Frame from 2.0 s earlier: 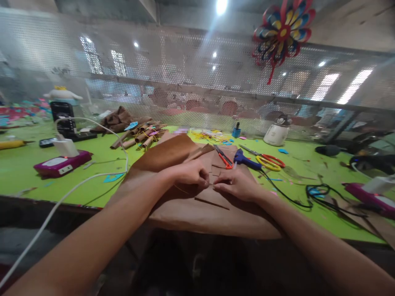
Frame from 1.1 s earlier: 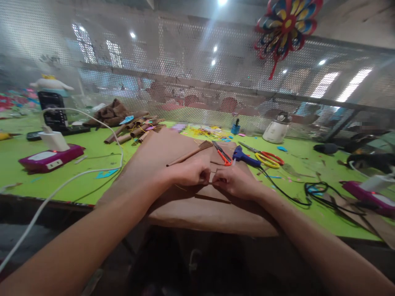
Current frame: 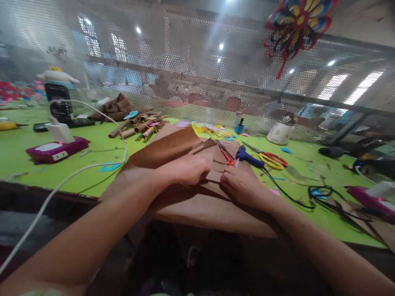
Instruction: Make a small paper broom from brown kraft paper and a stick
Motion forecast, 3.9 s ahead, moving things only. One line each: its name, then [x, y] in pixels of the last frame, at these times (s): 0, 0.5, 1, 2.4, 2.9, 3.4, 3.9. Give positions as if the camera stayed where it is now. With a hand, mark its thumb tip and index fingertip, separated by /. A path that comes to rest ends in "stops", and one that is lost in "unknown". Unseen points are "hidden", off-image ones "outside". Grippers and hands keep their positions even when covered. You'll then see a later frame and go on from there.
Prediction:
small folded piece of brown kraft paper: [213, 183] [213, 183] [216, 185] [217, 174] [221, 170] [229, 163] [218, 172]
left hand: [202, 179]/[200, 182] [200, 179]/[198, 183] [211, 173]/[212, 182] unknown
right hand: [223, 183]/[224, 188] [227, 187]/[225, 190] [228, 188]/[227, 189] [221, 157]/[229, 168] [227, 154]/[237, 167] [241, 149]/[229, 149] [223, 168]/[225, 176]

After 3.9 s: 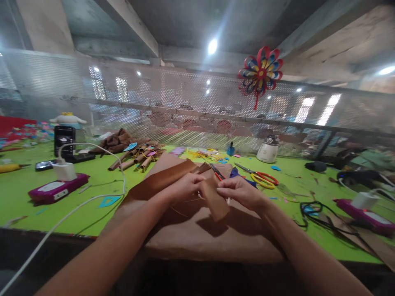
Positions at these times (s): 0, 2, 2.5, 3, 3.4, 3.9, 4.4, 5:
small folded piece of brown kraft paper: [214, 198] hidden hidden hidden [209, 211] [209, 207] stops

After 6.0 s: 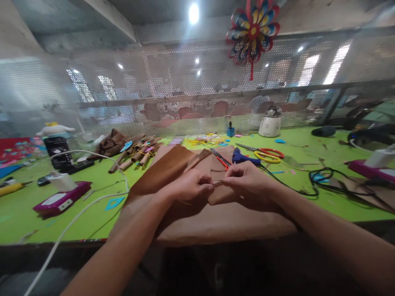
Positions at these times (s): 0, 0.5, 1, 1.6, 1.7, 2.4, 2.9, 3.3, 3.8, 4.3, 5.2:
small folded piece of brown kraft paper: [221, 192] [221, 186] [222, 182] [229, 189] [227, 193] [215, 201] [215, 195] [217, 193] [216, 194] [215, 197] [219, 187]
left hand: [213, 189]/[211, 193] [213, 183]/[205, 188] [212, 181]/[208, 187] [218, 185]/[213, 191] [222, 190]/[217, 195] [213, 194]/[212, 197] [209, 193]/[205, 199] [206, 194]/[203, 199] [215, 186]/[206, 197] [219, 190]/[208, 199] [211, 186]/[207, 192]
right hand: [225, 182]/[228, 186] [228, 174]/[232, 179] [229, 170]/[233, 179] [229, 190]/[219, 181] [229, 190]/[223, 187] [216, 194]/[217, 199] [222, 193]/[223, 199] [228, 197]/[228, 199] [228, 197]/[226, 196] [227, 196]/[227, 197] [225, 182]/[230, 185]

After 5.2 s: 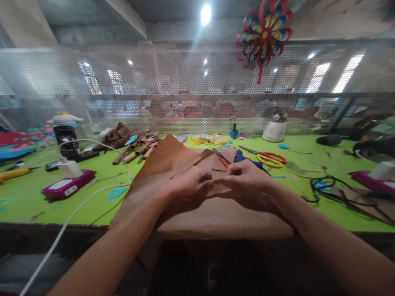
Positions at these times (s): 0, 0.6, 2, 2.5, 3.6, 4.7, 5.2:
small folded piece of brown kraft paper: [219, 186] [224, 170] [214, 192] [214, 190] [218, 189] stops
right hand: [226, 181]/[230, 185] [237, 161]/[235, 165] [217, 190]/[218, 196] [219, 189]/[218, 196] [230, 192]/[225, 192] [218, 183]/[219, 189] [230, 185]/[230, 189]

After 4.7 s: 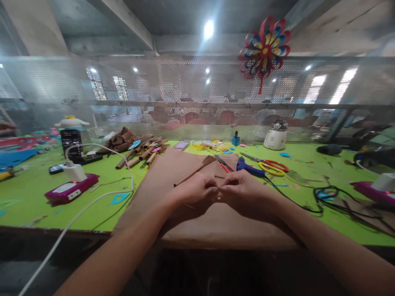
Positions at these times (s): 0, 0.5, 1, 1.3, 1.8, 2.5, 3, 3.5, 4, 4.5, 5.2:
small folded piece of brown kraft paper: [219, 193] [220, 193] [218, 193] [218, 192] [224, 179] [227, 190] [218, 197] [217, 197] [218, 192] stops
left hand: [218, 191]/[216, 197] [208, 191]/[208, 195] [207, 189]/[203, 194] [207, 190]/[205, 194] [216, 181]/[212, 184] [224, 189]/[225, 196] [214, 193]/[213, 196] [212, 195]/[214, 199] [216, 195]/[216, 199] [210, 193]/[208, 198] [216, 186]/[208, 197]
right hand: [222, 189]/[223, 196] [234, 192]/[234, 196] [231, 190]/[235, 196] [231, 188]/[234, 193] [238, 172]/[229, 168] [227, 181]/[226, 191] [221, 194]/[220, 198] [222, 195]/[222, 201] [223, 194]/[223, 200] [233, 197]/[231, 201] [231, 196]/[230, 200]

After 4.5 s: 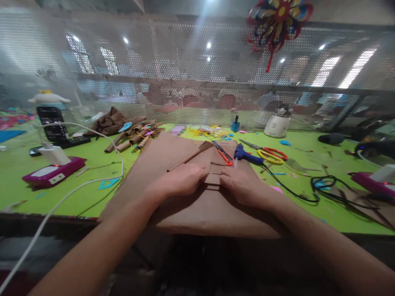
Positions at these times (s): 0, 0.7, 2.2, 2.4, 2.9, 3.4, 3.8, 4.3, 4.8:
small folded piece of brown kraft paper: [213, 181] [214, 181] [218, 168] [223, 167] [223, 184] [214, 191] [215, 183] [217, 183] [219, 184]
left hand: [204, 181]/[201, 186] [210, 174]/[201, 185] [214, 174]/[208, 180] [216, 174]/[212, 178] [219, 181]/[221, 185] [212, 190]/[212, 193] [212, 188]/[211, 192] [211, 191]/[209, 195] [207, 192]/[205, 194]
right hand: [227, 186]/[225, 189] [226, 185]/[224, 189] [232, 160]/[226, 165] [234, 165]/[222, 156] [225, 179]/[222, 184] [216, 189]/[217, 194] [220, 188]/[218, 195] [228, 191]/[228, 197] [233, 194]/[229, 193]

